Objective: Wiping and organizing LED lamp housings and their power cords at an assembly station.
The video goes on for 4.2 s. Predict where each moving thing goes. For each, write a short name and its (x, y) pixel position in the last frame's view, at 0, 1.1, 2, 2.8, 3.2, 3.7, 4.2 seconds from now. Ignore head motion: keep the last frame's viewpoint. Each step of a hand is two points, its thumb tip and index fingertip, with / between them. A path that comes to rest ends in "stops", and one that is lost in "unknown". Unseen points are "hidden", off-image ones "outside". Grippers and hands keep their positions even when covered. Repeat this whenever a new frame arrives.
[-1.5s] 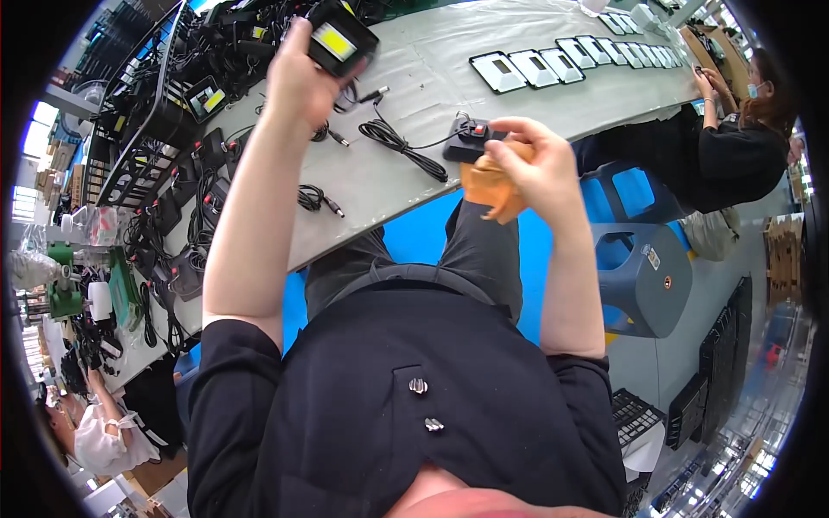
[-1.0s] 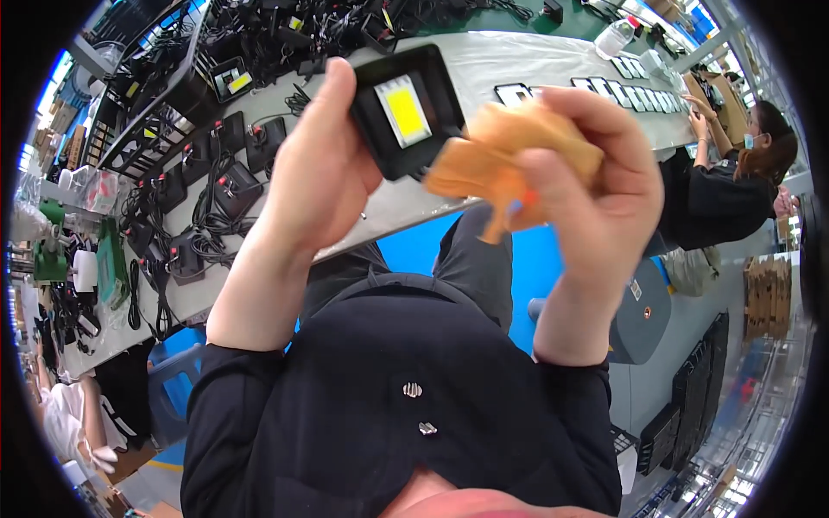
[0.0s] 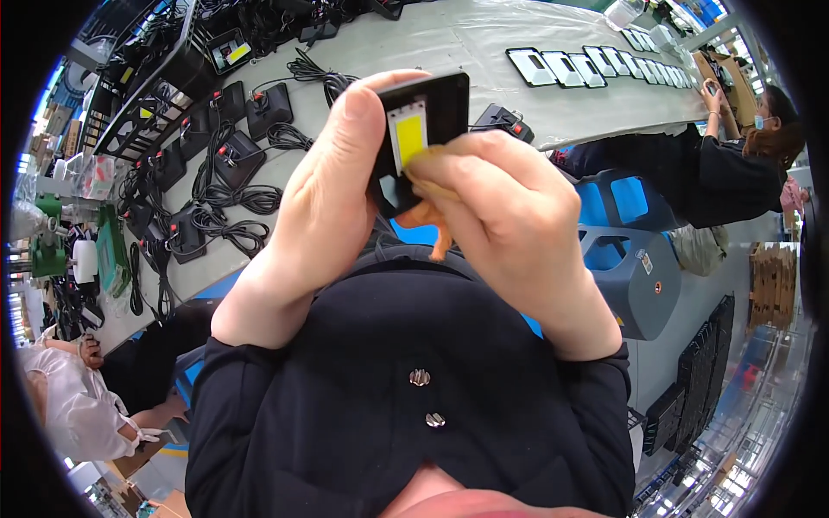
orange wiping cloth: (430, 201) (591, 200) hidden (572, 114) (553, 109) (578, 103) (520, 153)
black LED lamp with cord: (417, 140) (555, 150) (591, 139) (530, 65) (527, 65) (504, 59) (479, 53)
left hand: (350, 79)/(431, 79) (456, 67)/(522, 102) (523, 163)/(521, 111) (524, 94)/(506, 26) (520, 86)/(513, 49) (507, 70)/(507, 51) (459, 73)/(453, 41)
right hand: (440, 168)/(433, 150) (612, 164)/(606, 132) (608, 159)/(604, 145) (551, 58)/(554, 61) (530, 55)/(537, 56) (523, 66)/(530, 56) (437, 128)/(448, 122)

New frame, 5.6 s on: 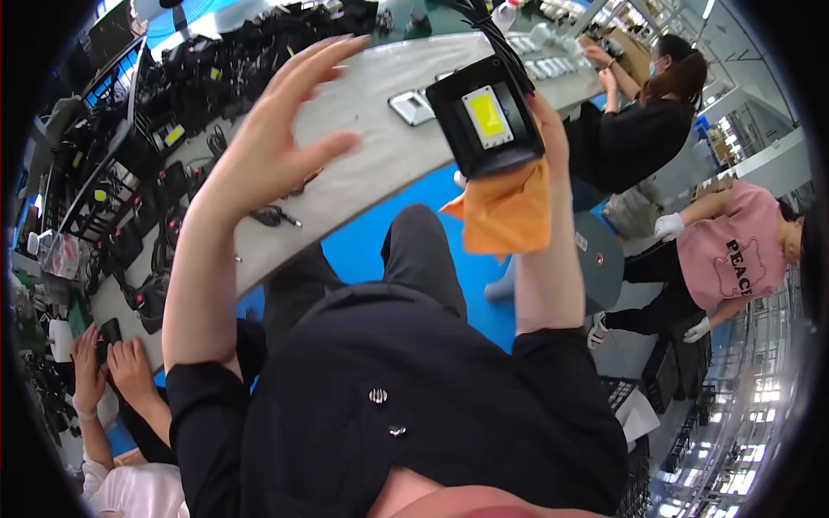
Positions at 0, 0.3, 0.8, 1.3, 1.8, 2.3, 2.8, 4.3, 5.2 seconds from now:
orange wiping cloth: (505, 210) (494, 263) (546, 216) (526, 190) (495, 244) (499, 258) (502, 270) hidden (406, 171)
black LED lamp with cord: (486, 117) (478, 167) (466, 183) (465, 216) (460, 206) (456, 217) (482, 210) (371, 165) (344, 157)
left hand: (352, 142)/(357, 40) (479, 237)/(451, 74) (452, 219)/(472, 102) (469, 234)/(504, 131) (449, 249)/(482, 120) (445, 267)/(488, 120) (446, 227)/(507, 118) (368, 194)/(335, 127) (268, 144)/(250, 132)
right hand: (526, 82)/(486, 73) (518, 122)/(471, 107) (545, 207)/(553, 176) (486, 192)/(490, 174) (493, 243)/(499, 229) (492, 217)/(494, 201) (477, 184)/(435, 198) (373, 163)/(372, 146) (354, 159)/(342, 137)

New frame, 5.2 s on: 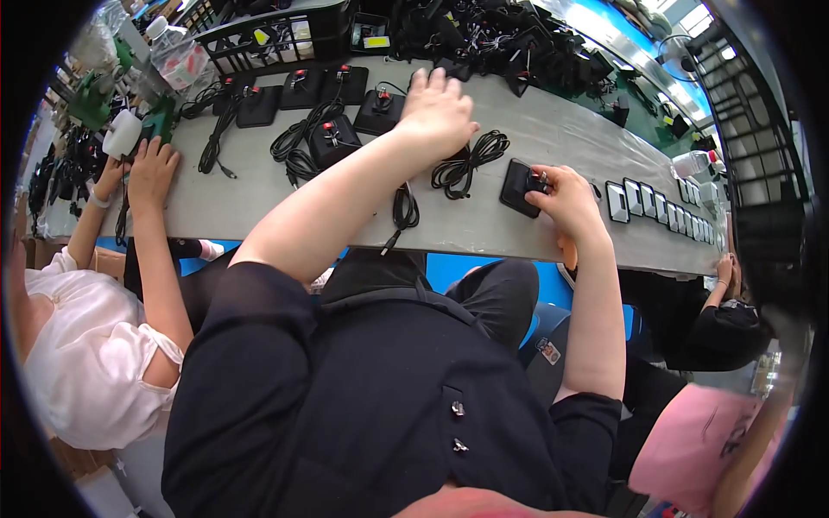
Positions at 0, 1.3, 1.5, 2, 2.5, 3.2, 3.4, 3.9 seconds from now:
orange wiping cloth: (565, 243) (498, 178) (501, 180) (503, 184) (488, 162) (549, 216) (564, 293) (568, 269)
black LED lamp with cord: (525, 188) (444, 132) (450, 133) (451, 133) (431, 119) (415, 113) stops
black LED lamp with cord: (343, 85) (343, 85) (343, 85) (352, 83) (318, 81) stops
left hand: (474, 122)/(464, 97) (390, 170)/(382, 114) (382, 163)/(382, 104) (360, 88)/(364, 70) (350, 135)/(334, 93) (273, 16)/(282, 10) (284, 35)/(292, 28) outside
right hand: (534, 198)/(536, 170) (435, 152)/(454, 119) (441, 153)/(454, 120) (444, 154)/(456, 119) (427, 139)/(435, 105) (578, 230)/(581, 201) (583, 294)/(590, 272) (597, 273)/(604, 274)

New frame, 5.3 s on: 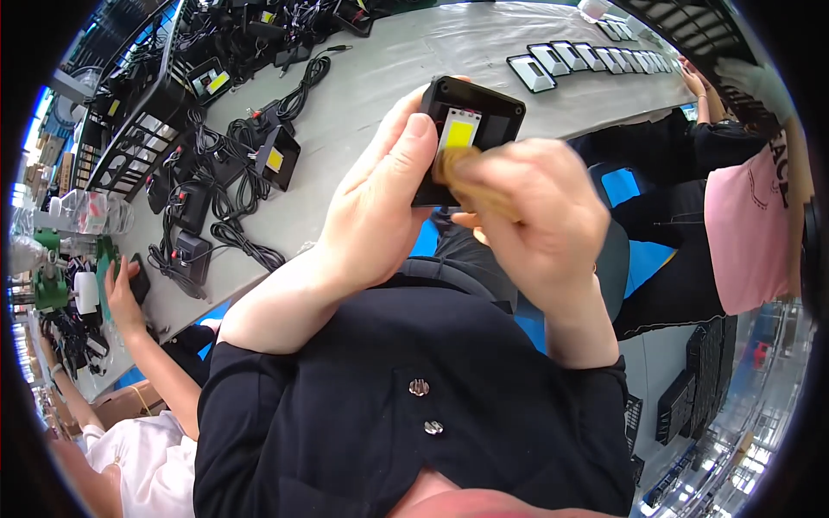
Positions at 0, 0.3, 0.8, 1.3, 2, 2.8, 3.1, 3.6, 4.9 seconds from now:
orange wiping cloth: (473, 188) (456, 192) (578, 249) (517, 248) (596, 121) (578, 105) (541, 128) (394, 170) (578, 204)
black LED lamp with cord: (466, 136) (451, 137) (453, 131) (508, 153) (547, 70) (529, 70) (472, 93) (332, 141) (378, 130)
black LED lamp with cord: (276, 158) (276, 158) (276, 158) (276, 158) (276, 158) (276, 158) (246, 107) (155, 97) (672, 159)
left hand: (411, 106)/(457, 79) (390, 103)/(446, 72) (370, 88)/(448, 76) (463, 115)/(480, 112) (269, 205)/(267, 137) (259, 203)/(271, 133) (273, 186)/(261, 131) (191, 57)/(133, 33) (557, 160)/(591, 68)
right hand: (474, 181)/(472, 159) (454, 190)/(449, 166) (626, 156)/(611, 125) (539, 174)/(517, 141) (558, 73)/(572, 71) (539, 75)/(551, 68) (485, 93)/(503, 87) (321, 126)/(348, 119) (596, 149)/(608, 138)

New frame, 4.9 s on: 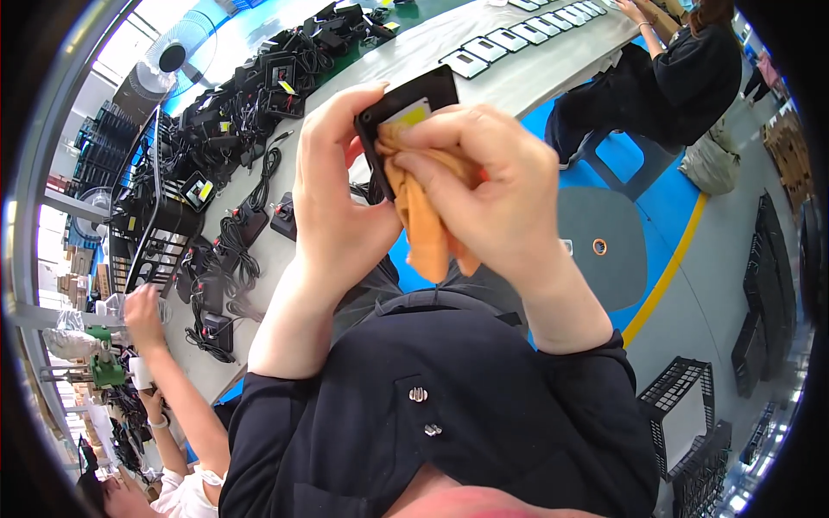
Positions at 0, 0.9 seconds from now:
orange wiping cloth: (427, 207) (459, 235)
black LED lamp with cord: (407, 127) (399, 174)
left hand: (423, 171)/(370, 86) (417, 244)/(369, 113)
right hand: (426, 148)/(426, 132) (513, 194)/(490, 169)

